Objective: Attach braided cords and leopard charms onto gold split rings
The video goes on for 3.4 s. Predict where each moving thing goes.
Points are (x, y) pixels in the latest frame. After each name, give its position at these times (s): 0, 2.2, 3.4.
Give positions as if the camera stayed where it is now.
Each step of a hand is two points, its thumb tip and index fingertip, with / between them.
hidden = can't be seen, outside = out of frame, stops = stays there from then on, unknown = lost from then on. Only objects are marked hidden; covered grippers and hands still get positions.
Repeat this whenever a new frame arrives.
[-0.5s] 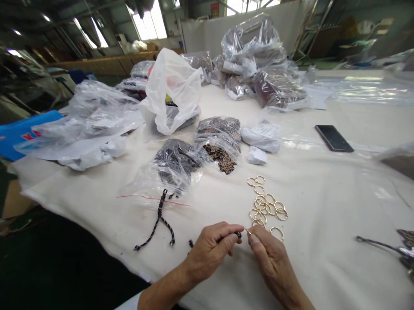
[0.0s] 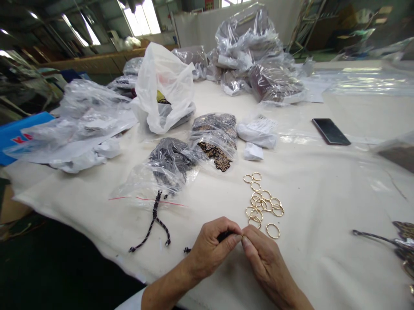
black braided cord: (223, 236) hidden (239, 235)
leopard print charm: hidden (213, 171) (217, 256)
left hand: (240, 236)/(242, 236) (219, 174)/(219, 172) (238, 238)/(235, 238)

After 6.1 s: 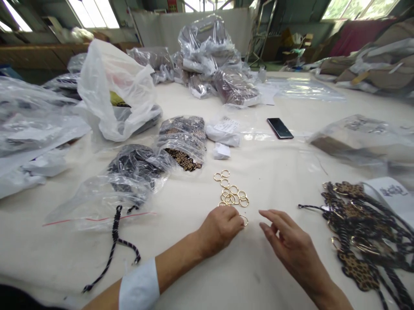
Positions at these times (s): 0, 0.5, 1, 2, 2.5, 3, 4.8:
gold split ring: (243, 221) (237, 231) (221, 242) (213, 225) (207, 229) (200, 234) (215, 228)
black braided cord: (116, 239) (116, 239) (116, 239) (116, 239) (111, 241) (178, 247) (192, 246)
left hand: (242, 225)/(243, 228) (233, 236)/(230, 241) (218, 244)/(221, 250) (209, 227)/(213, 224) (110, 214)/(112, 210) (176, 248)/(180, 245) (194, 176)/(192, 177)
right hand: (265, 227)/(259, 214) (240, 235)/(233, 240) (224, 234)/(225, 256) (215, 221)/(220, 241) unknown

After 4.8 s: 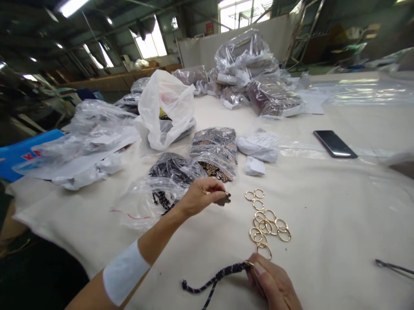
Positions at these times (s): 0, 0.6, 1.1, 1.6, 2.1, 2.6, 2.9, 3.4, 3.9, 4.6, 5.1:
gold split ring: (250, 263) (247, 273) (245, 274) (259, 282) (316, 292) (388, 304) outside outside outside hidden hidden
black braided cord: (220, 275) (209, 304) (220, 266) (221, 300) hidden hidden hidden hidden hidden hidden hidden
leopard print charm: (223, 198) (220, 297) (230, 303) (234, 298) (324, 290) outside stops
gold split ring: (256, 235) (256, 235) (256, 235) (256, 235) (256, 235) (261, 242) (267, 277) (251, 261) (247, 256) (245, 262) hidden
left hand: (227, 195)/(225, 195) (232, 269)/(227, 264) (245, 278)/(237, 271) (255, 286)/(247, 272) (247, 246)/(250, 241) (257, 256)/(267, 258) (252, 301)/(265, 294) (245, 278)/(255, 275) (245, 278)/(247, 274) (232, 266)/(237, 262) (158, 210)/(163, 207)
right hand: (254, 262)/(256, 289) (251, 267)/(257, 295) (247, 277)/(252, 303) (266, 276)/outside unknown

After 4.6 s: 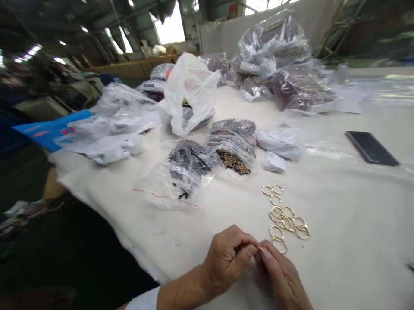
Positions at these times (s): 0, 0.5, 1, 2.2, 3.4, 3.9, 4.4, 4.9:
gold split ring: (260, 248) hidden hidden (251, 247) hidden hidden hidden (263, 246)
black braided cord: hidden (182, 190) (201, 228) (231, 251) hidden hidden hidden (237, 274)
leopard print charm: hidden hidden hidden hidden hidden hidden (249, 208) (236, 255)
left hand: (251, 248)/(255, 246) (178, 191)/(183, 188) (210, 234)/(216, 228) (250, 250)/(247, 253) (246, 217)/(248, 219) (234, 167)/(236, 169) (237, 197)/(235, 197) (248, 239)/(243, 234)

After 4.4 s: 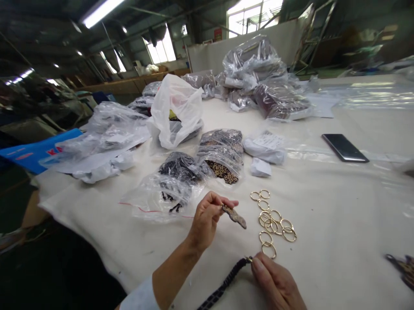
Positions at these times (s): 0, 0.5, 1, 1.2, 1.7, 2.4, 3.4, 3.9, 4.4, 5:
gold split ring: hidden (252, 255) (248, 260) (249, 264) stops
black braided cord: hidden (226, 288) (225, 295) (218, 303) (215, 298) (213, 300) (212, 294) (222, 292) (234, 293) (236, 301)
leopard print charm: (234, 216) (224, 267) (224, 274) (228, 283) (230, 270) (231, 272) (231, 277) (236, 273) (226, 270) (233, 279)
left hand: (222, 206)/(220, 206) (236, 248)/(231, 244) (243, 254)/(235, 253) (252, 267)/(241, 258) (248, 266)/(243, 264) (247, 265)/(245, 265) (249, 265)/(244, 264) (252, 262)/(246, 261) (243, 261)/(238, 254) (252, 270)/(245, 264)

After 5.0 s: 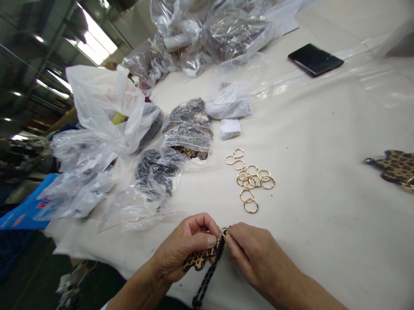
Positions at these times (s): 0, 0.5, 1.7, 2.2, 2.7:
leopard print charm: (201, 256) (211, 254) (207, 244) hidden hidden
left hand: (218, 239)/(215, 235) (228, 233)/(219, 228) (221, 225)/(214, 221) (223, 219)/(225, 213) (244, 211)/(247, 214)
right hand: (229, 237)/(234, 253) (238, 240)/(231, 249) (232, 241)/(234, 254) unknown

